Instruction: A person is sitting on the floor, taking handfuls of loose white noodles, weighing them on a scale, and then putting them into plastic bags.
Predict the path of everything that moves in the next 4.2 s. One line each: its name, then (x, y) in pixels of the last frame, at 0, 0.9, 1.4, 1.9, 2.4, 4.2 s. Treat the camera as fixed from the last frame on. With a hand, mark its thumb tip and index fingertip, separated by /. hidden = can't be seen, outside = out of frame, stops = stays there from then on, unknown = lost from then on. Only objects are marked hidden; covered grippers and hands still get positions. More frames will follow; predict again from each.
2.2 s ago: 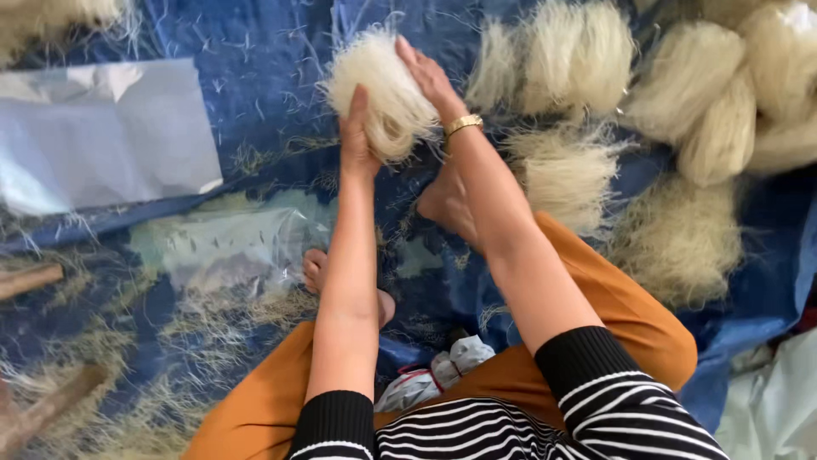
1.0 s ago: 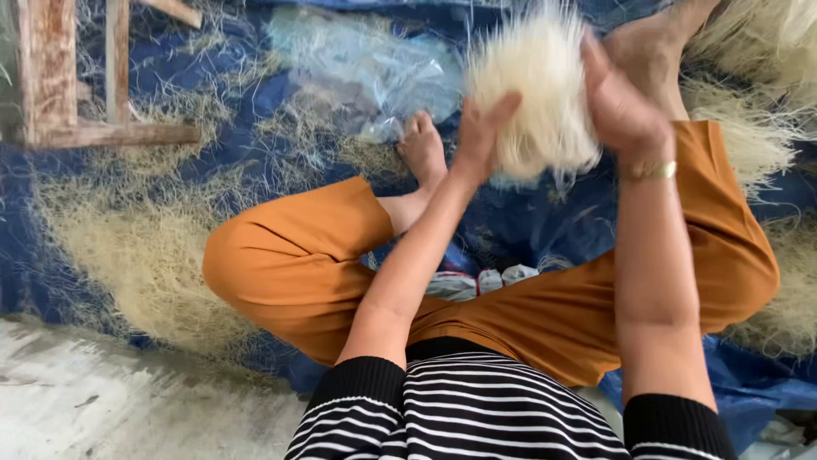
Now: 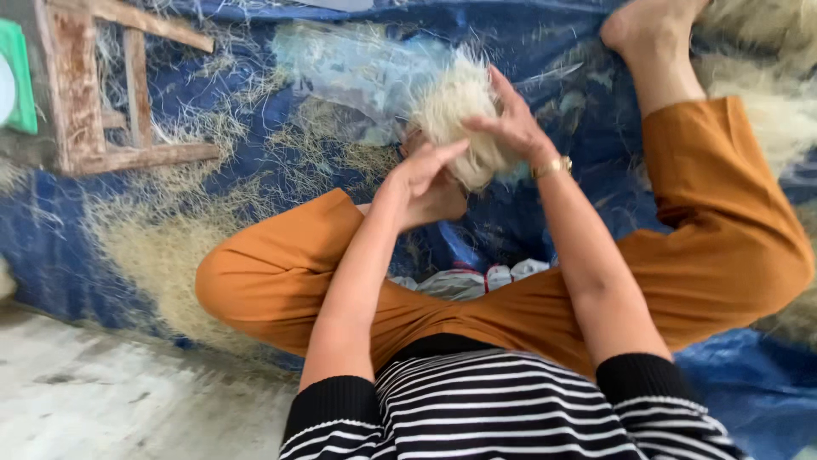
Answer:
bundle of dried white noodles: (460, 120) (453, 122) (449, 115) (443, 135) (442, 131) (437, 113)
clear plastic bag: (364, 79) (364, 79) (364, 79) (364, 79) (364, 79) (367, 59)
left hand: (469, 144)/(454, 146) (411, 133)/(422, 89) (470, 148)/(475, 134) (419, 114)/(431, 107) (434, 92)/(407, 69) (377, 119)/(382, 106)
right hand: (463, 118)/(489, 63) (439, 157)/(469, 77) (460, 158)/(463, 76) (440, 184)/(462, 96) (435, 199)/(447, 110) (430, 142)/(434, 57)

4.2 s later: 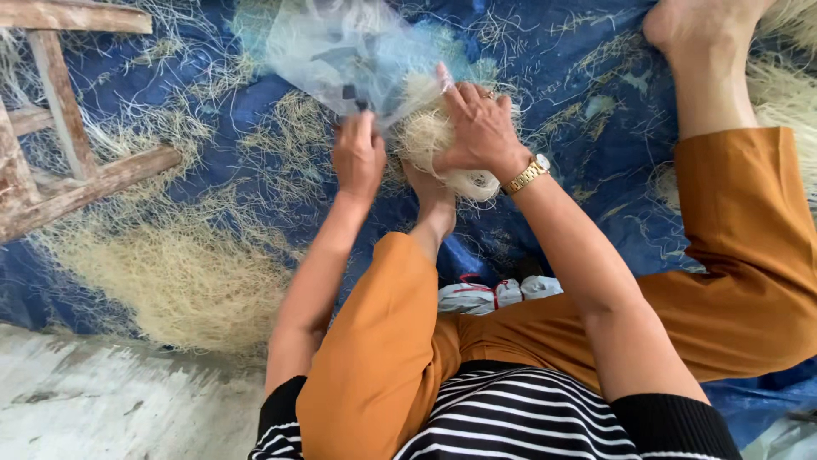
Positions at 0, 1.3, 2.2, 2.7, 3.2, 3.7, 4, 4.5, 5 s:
bundle of dried white noodles: (440, 134) (465, 105) (448, 88) (453, 75) (451, 77) (446, 79) (446, 78) (453, 67) (452, 74)
clear plastic bag: (351, 54) (367, 73) (362, 83) (350, 63) (359, 53) (349, 65) (350, 64) (356, 61) (356, 70)
left hand: (367, 132)/(373, 119) (450, 129)/(436, 101) (400, 149)/(396, 144) (411, 105)/(401, 135) (346, 134)/(347, 129) (385, 116)/(377, 111) (384, 103)/(382, 118) (394, 108)/(380, 115) (432, 131)/(430, 135)
right hand: (432, 167)/(438, 66) (451, 126)/(449, 88) (452, 114)/(457, 43) (440, 108)/(466, 27) (432, 104)/(469, 22) (434, 103)/(464, 18) (433, 106)/(463, 24) (439, 101)/(471, 25) (445, 87)/(469, 28)

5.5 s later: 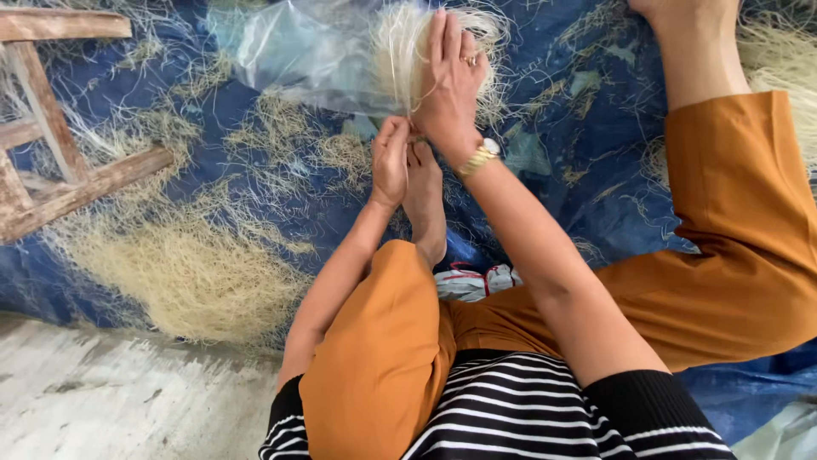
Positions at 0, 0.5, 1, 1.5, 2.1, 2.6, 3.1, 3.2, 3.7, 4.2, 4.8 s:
bundle of dried white noodles: (431, 61) (419, 76) (420, 76) (407, 111) (387, 107) (375, 131) (387, 119) (383, 133) (381, 127) (373, 128) (371, 126)
clear plastic bag: (329, 56) (343, 91) (339, 85) (330, 91) (334, 74) (322, 106) (320, 98) (311, 114) (324, 100) (321, 101) (315, 103)
left hand: (404, 124)/(412, 134) (421, 124)/(424, 125) (427, 120)/(400, 103) (402, 108)/(382, 112) (431, 140)/(431, 133) (371, 160)/(375, 175) (347, 170)/(349, 167) (352, 153)/(350, 146) (382, 154)/(385, 154) (394, 167)/(388, 169) (410, 158)/(382, 150)
right hand: (430, 98)/(441, 16) (434, 100)/(417, 55) (431, 152)/(434, 35) (424, 165)/(425, 71) (422, 142)/(446, 69) (398, 179)/(407, 113) (424, 188)/(388, 151) (409, 179)/(417, 118) (398, 170)/(396, 134) (413, 152)/(418, 121) (401, 109)/(391, 99)

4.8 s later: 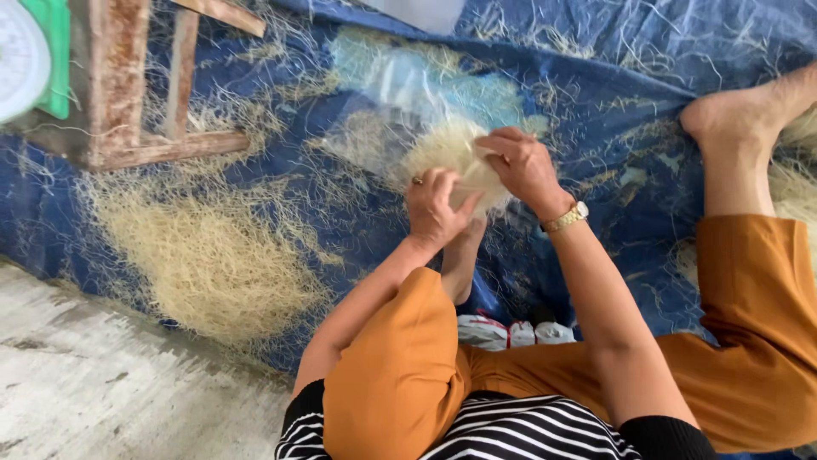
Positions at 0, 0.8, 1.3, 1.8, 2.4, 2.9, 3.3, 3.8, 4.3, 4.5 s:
bundle of dried white noodles: (456, 160) (460, 166) (454, 163) (454, 159) (468, 165) (471, 157) (532, 207) (534, 211) (526, 212) (522, 192)
clear plastic bag: (415, 128) (430, 117) (425, 126) (429, 121) (464, 128) (469, 123) (511, 188) (525, 198) (506, 178) (504, 171)
left hand: (483, 195)/(461, 181) (490, 182)/(495, 183) (473, 180)/(486, 174) (497, 202)/(480, 187) (441, 205)/(437, 178) (451, 179)/(448, 186) (497, 167)/(497, 164) (532, 179)/(531, 175) (537, 199)/(543, 193) (519, 209)/(512, 203)
right hand: (483, 153)/(479, 143) (501, 9)/(519, 30) (497, 168)/(491, 161) (494, 173)/(496, 172) (506, 188)/(510, 189) (505, 164)/(509, 169) (576, 160)/(578, 168) (595, 220)/(612, 185) (528, 205)/(540, 189) (540, 203)/(547, 177)

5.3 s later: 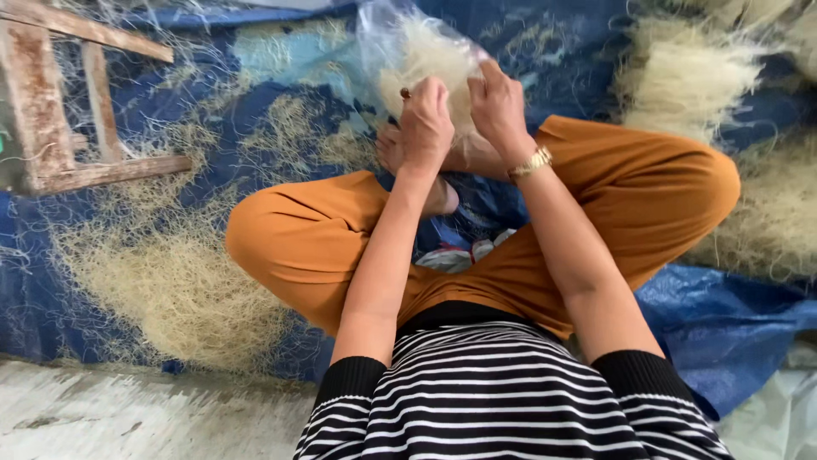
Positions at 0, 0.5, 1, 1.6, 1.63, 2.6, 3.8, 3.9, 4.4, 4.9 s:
bundle of dried white noodles: (431, 74) (430, 74) (387, 113) (395, 98) (394, 97) (393, 96) (410, 92) (387, 93) (389, 50) (367, 62)
clear plastic bag: (415, 61) (412, 58) (387, 98) (398, 98) (397, 95) (396, 95) (410, 93) (387, 93) (387, 37) (374, 50)
left hand: (439, 95)/(441, 100) (432, 84)/(423, 91) (316, 87)/(321, 88) (316, 106)/(321, 113) (312, 99)/(321, 107) (385, 121)/(382, 126) (377, 121)/(368, 115) (355, 129)/(351, 112) (312, 44)/(323, 29) (317, 40)/(340, 26)
right hand: (474, 76)/(477, 57) (451, 70)/(452, 81) (456, 103)/(453, 107) (478, 71)/(487, 78) (476, 68)/(483, 77) (407, 142)/(415, 130) (455, 58)/(457, 41) (438, 48)/(450, 54) outside/(477, 16) (448, 63)/(471, 94)

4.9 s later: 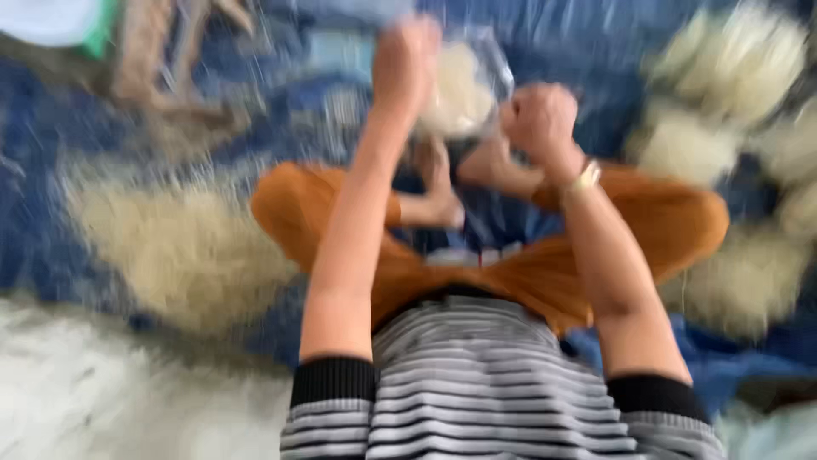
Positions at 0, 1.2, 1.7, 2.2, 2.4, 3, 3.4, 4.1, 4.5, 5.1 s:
bundle of dried white noodles: (453, 92) (480, 100) (476, 86) (484, 73) (484, 72) (485, 72) (483, 79) (497, 93) (497, 105) (502, 96)
clear plastic bag: (462, 84) (498, 102) (496, 85) (501, 72) (501, 73) (498, 70) (505, 80) (515, 97) (512, 108) (515, 100)
left hand: (419, 65)/(440, 60) (452, 105)/(438, 95) (472, 103)/(427, 82) (479, 97)/(460, 65) (473, 92)/(464, 70) (487, 103)/(440, 60) (447, 81)/(442, 60) (480, 78)/(471, 85) (486, 105)/(500, 76) (496, 84)/(499, 76)
right hand: (515, 110)/(530, 136) (510, 123)/(510, 114) (516, 97)/(514, 76) (513, 79)/(507, 55) (518, 79)/(513, 68) (503, 60)/(501, 65) (517, 97)/(516, 88) (520, 117)/(505, 111) (508, 131)/(510, 127) (513, 112)/(503, 98)

